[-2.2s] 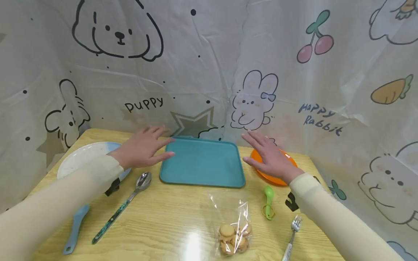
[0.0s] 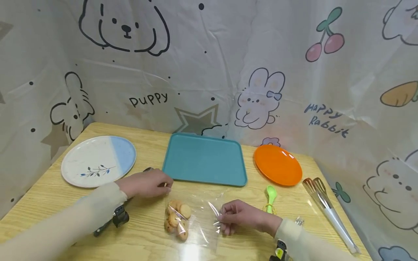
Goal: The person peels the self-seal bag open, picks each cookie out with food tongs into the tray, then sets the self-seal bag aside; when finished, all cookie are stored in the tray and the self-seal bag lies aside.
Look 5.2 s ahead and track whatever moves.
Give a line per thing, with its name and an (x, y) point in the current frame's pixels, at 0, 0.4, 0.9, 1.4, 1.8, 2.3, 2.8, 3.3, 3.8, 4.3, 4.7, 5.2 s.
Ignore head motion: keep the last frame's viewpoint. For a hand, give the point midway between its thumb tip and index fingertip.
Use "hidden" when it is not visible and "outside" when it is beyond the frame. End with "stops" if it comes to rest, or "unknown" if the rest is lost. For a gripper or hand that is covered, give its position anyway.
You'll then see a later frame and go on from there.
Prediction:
clear self-seal cookie bag: (193, 217) (191, 216) (193, 219) (195, 217) (197, 211) (199, 209) (199, 208) (200, 207) (202, 207) (203, 209) stops
left hand: (169, 190) (170, 184) (202, 190) (205, 189) (203, 186) (205, 183) (206, 183) (207, 183) (206, 182) (206, 186) (207, 187) (197, 179)
right hand: (219, 219) (217, 218) (218, 189) (215, 187) (226, 187) (224, 194) (232, 196) (225, 206) (231, 207) (230, 221) (235, 212) (231, 199)

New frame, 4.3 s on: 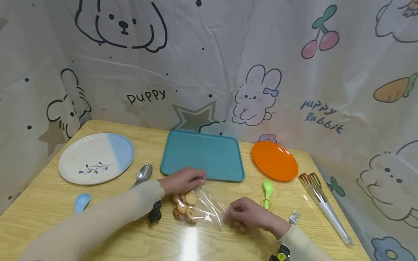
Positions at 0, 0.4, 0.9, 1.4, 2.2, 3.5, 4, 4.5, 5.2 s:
metal food tongs: (325, 207) (325, 207) (325, 207) (325, 207) (325, 207) (325, 207) (325, 207) (326, 206) (301, 190)
left hand: (204, 182) (205, 183) (196, 175) (186, 180) (190, 187) (189, 181) stops
right hand: (229, 216) (233, 207) (229, 194) (223, 202) (225, 202) (227, 201) (272, 186) (321, 203) (302, 192)

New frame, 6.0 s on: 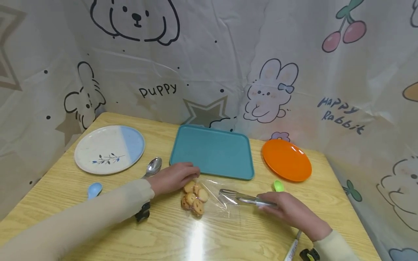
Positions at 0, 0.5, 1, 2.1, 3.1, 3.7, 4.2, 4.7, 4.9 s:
metal food tongs: (255, 202) (250, 199) (246, 198) (242, 204) (240, 206) (244, 209) (290, 205) (252, 161) (230, 150)
plain round cookie: hidden hidden hidden hidden (194, 208) (199, 210) (244, 190) (217, 148) (201, 137)
right hand: (256, 202) (250, 201) (244, 198) (242, 207) (240, 210) (245, 213) (286, 206) (252, 166) (231, 155)

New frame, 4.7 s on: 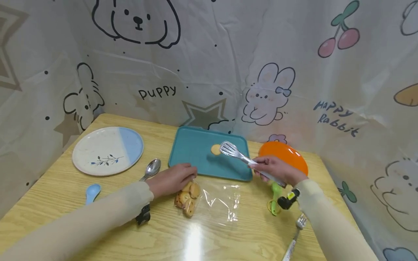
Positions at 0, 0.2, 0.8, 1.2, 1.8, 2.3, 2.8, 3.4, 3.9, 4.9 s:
metal food tongs: (250, 162) (229, 152) (237, 144) (274, 179) (257, 210) (236, 205) stops
plain round cookie: (216, 149) (200, 139) (193, 140) stops
right hand: (250, 168) (229, 156) (235, 148) (270, 184) (258, 213) (236, 209) (237, 210) (237, 209) (237, 210) (232, 207)

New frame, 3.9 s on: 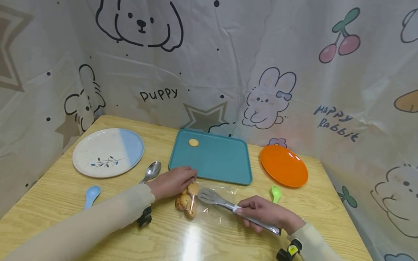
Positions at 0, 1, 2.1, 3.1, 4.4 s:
metal food tongs: (236, 210) (234, 208) (298, 207) (238, 154) (281, 220)
flower-shaped cookie: hidden hidden (264, 185) (213, 143) (215, 147)
right hand: (237, 213) (233, 211) (291, 209) (237, 158) (279, 223)

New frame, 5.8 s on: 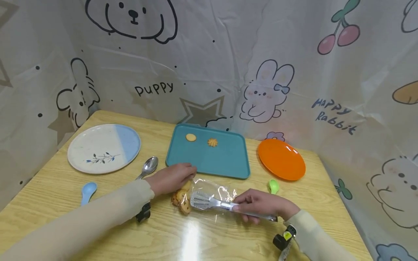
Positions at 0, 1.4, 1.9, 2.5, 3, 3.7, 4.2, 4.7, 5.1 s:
metal food tongs: (233, 207) (256, 211) (280, 176) (255, 154) (261, 156) (275, 213) (249, 207) (230, 200) (229, 200)
oval speckled cookie: (185, 206) (212, 200) (246, 156) (230, 141) stops
right hand: (235, 212) (257, 212) (277, 182) (254, 159) (258, 163) (275, 216) (249, 211) (231, 203) (230, 203)

